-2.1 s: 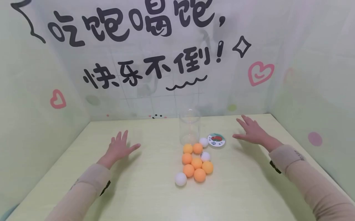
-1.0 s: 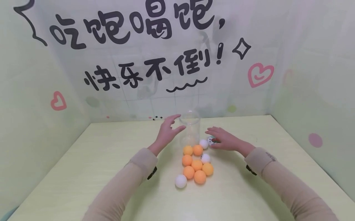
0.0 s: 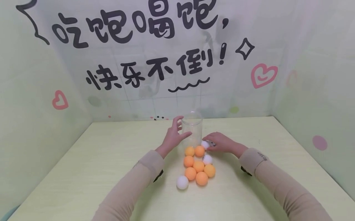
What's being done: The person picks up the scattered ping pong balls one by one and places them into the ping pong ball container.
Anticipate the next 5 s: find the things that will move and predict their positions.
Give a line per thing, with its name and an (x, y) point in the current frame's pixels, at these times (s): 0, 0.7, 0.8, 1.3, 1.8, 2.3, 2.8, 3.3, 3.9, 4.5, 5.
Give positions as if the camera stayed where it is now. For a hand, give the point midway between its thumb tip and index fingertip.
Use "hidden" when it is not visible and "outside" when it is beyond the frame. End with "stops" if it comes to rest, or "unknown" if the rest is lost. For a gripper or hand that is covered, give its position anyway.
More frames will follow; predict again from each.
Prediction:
white ping pong ball: (205, 145) (206, 144) (206, 142) (212, 123) (210, 113) (202, 111) (194, 114) (192, 124) (189, 137) stops
right hand: (200, 145) (201, 143) (201, 142) (206, 124) (204, 114) (196, 112) (188, 115) (187, 117) (193, 116) (200, 142) (200, 157)

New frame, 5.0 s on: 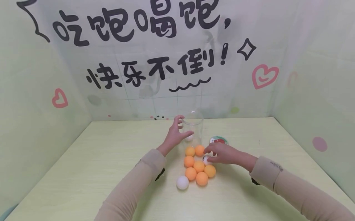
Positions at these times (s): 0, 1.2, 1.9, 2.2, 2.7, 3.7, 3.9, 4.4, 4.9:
white ping pong ball with dark logo: (207, 160) (208, 157) (210, 147) (211, 143) (211, 132) (201, 114) (199, 114) (195, 116) (193, 140)
right hand: (201, 157) (200, 158) (201, 148) (202, 143) (202, 131) (193, 114) (192, 113) (188, 115) (188, 116)

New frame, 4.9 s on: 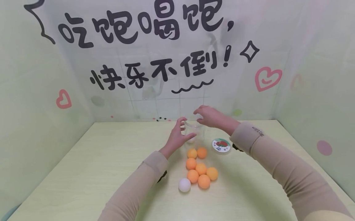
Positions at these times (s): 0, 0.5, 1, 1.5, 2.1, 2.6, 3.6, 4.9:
orange ping pong ball: (202, 153) (202, 153) (202, 153) (202, 153) (219, 159) (219, 157) (217, 130) (200, 115)
right hand: (191, 118) (193, 119) (199, 150) (205, 160) (211, 163) (210, 159) (208, 131) (193, 116)

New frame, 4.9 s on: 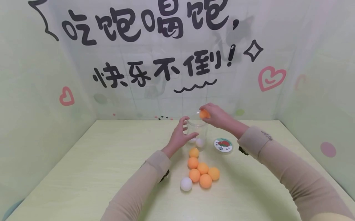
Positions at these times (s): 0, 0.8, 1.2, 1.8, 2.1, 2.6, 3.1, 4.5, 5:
orange ping pong ball: (205, 114) (193, 142) stops
yellow-orange ping pong ball: (214, 174) (214, 174) (214, 174) (214, 174) (214, 174) (216, 175) (218, 175) (214, 145) (210, 130)

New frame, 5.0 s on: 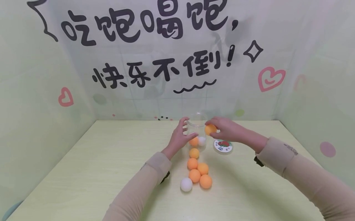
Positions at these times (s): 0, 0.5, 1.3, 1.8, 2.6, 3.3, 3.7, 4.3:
yellow-orange ping pong ball: (211, 130) (205, 117) (201, 117) (199, 133) stops
right hand: (203, 130) (197, 117) (194, 118) (194, 118) (193, 153) (197, 169) (199, 169) (201, 165)

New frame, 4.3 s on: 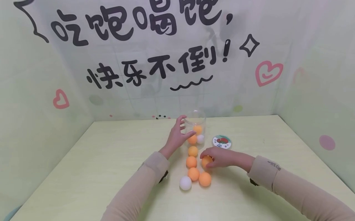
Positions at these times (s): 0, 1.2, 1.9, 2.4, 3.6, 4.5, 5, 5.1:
yellow-orange ping pong ball: (207, 163) (207, 134) (204, 117) (201, 112) (190, 128) stops
right hand: (199, 163) (198, 136) (196, 118) (193, 112) unknown

